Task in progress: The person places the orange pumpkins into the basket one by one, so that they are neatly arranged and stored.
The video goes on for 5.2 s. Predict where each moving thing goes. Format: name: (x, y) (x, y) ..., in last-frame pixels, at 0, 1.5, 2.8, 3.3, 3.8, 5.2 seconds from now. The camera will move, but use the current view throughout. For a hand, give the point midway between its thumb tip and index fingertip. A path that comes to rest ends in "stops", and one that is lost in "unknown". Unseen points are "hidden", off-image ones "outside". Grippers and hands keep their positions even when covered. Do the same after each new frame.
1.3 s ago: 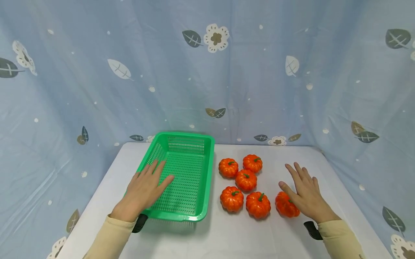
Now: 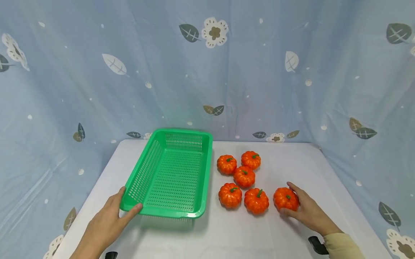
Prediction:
small orange pumpkin: (286, 200) (287, 179) (223, 155) (190, 158) (173, 159) (155, 192)
right hand: (283, 199) (285, 180) (220, 156) (186, 159) (169, 159) (150, 194)

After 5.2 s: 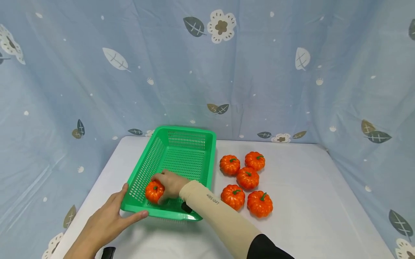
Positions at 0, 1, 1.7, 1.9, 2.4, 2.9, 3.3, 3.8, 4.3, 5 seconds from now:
small orange pumpkin: (260, 204) (260, 204) (260, 204) (260, 204) (260, 204) (260, 204) (260, 204) (259, 197) (262, 193) (274, 182)
right hand: (151, 194) (150, 190) (166, 175) (180, 173) (224, 174) (249, 184) (257, 194) (255, 202) (262, 199) (274, 188)

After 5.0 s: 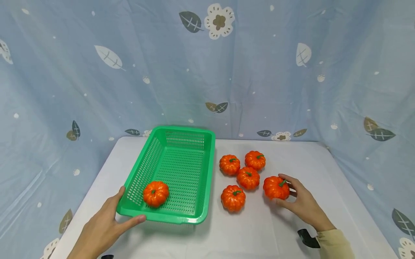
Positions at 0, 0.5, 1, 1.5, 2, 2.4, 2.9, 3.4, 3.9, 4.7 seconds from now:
small orange pumpkin: (276, 189) (268, 179) (240, 180) (215, 187) (194, 190) (184, 186) (175, 185) (171, 189) (174, 189) (179, 197)
right hand: (275, 189) (266, 179) (238, 180) (212, 189) (189, 191) (180, 188) (171, 188) (166, 192) (170, 192) (174, 199)

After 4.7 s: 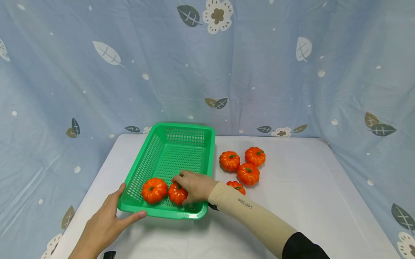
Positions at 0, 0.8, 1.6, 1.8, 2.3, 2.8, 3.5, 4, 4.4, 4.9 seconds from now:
small orange pumpkin: (236, 189) (236, 189) (236, 189) (236, 189) (236, 189) (236, 189) (236, 189) (236, 189) (236, 189) (233, 199)
right hand: (175, 195) (174, 195) (169, 192) (168, 189) (173, 181) (189, 176) (224, 180) (231, 190) (230, 195) (228, 199)

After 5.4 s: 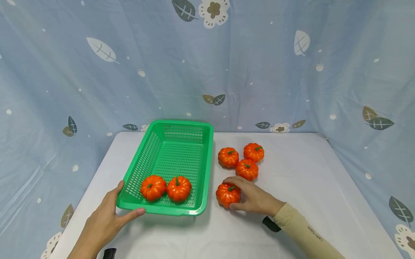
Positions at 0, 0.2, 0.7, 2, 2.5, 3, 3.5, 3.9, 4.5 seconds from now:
small orange pumpkin: (228, 194) (228, 194) (231, 197) (224, 182) (210, 174) (202, 165) (199, 160) (188, 153) (168, 140)
right hand: (225, 197) (225, 197) (227, 198) (220, 182) (210, 175) (205, 169) (197, 164) (187, 157) (166, 139)

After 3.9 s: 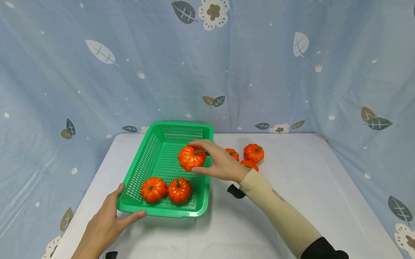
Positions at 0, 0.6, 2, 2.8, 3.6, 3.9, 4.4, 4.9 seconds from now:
small orange pumpkin: (192, 158) (170, 142) (158, 160) (157, 165) (160, 169) stops
right hand: (188, 158) (167, 141) (153, 159) (151, 164) stops

